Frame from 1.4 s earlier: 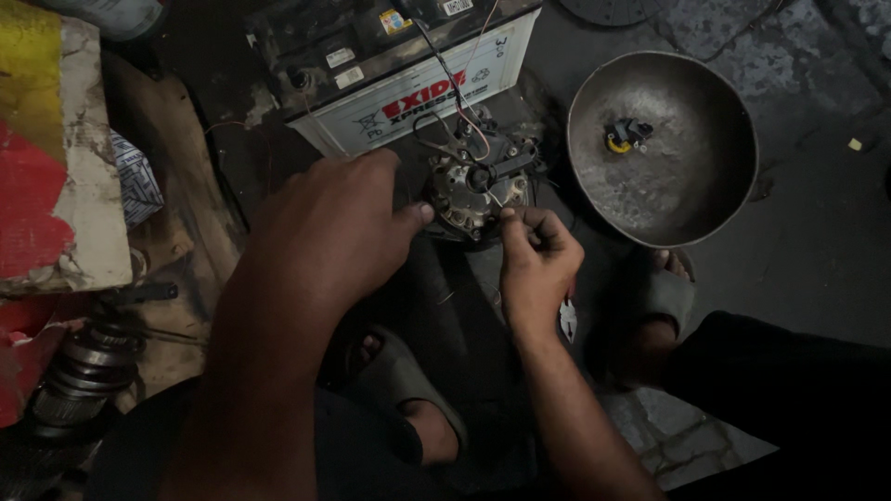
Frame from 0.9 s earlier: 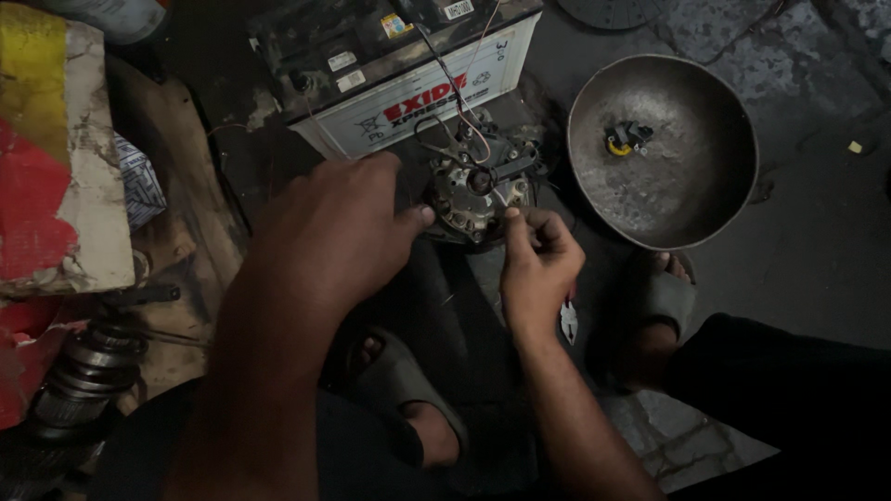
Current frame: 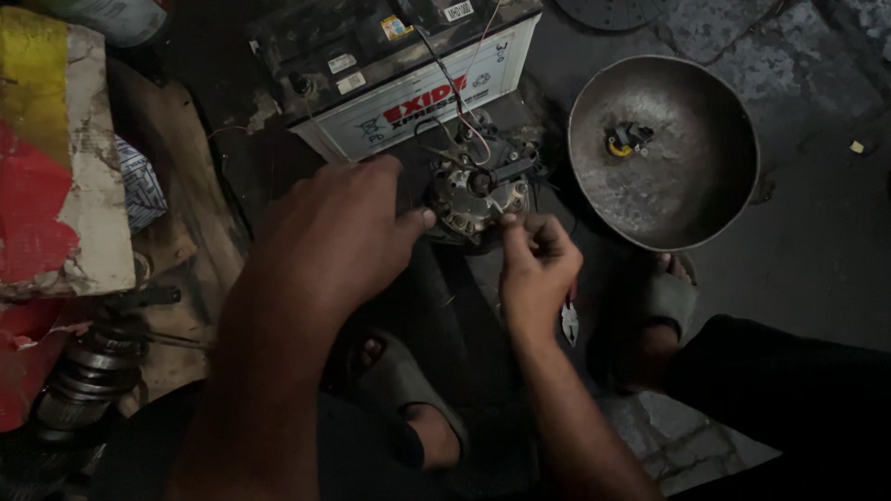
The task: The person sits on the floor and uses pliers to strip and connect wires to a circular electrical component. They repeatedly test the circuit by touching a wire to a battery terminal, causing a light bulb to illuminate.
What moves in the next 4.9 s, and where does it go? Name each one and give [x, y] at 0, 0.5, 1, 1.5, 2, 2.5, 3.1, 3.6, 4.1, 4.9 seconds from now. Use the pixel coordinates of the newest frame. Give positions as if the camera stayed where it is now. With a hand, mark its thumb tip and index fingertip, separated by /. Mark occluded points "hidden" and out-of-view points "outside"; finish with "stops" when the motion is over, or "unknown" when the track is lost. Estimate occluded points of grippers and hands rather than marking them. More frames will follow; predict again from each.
left hand: [429, 223]/[383, 211] [437, 237]/[397, 221] [457, 280]/[451, 179] [452, 278]/[448, 175] [437, 269]/[418, 200] [445, 271]/[429, 220] [450, 279]/[429, 233] [466, 291]/[442, 261] stops
right hand: [510, 220]/[505, 229] [512, 221]/[509, 229] [519, 215]/[513, 224] [513, 223]/[505, 229] [511, 228]/[504, 231] [518, 216]/[512, 231] [527, 221]/[518, 229] [527, 213]/[519, 228] [521, 206]/[514, 223] [519, 209]/[513, 227]

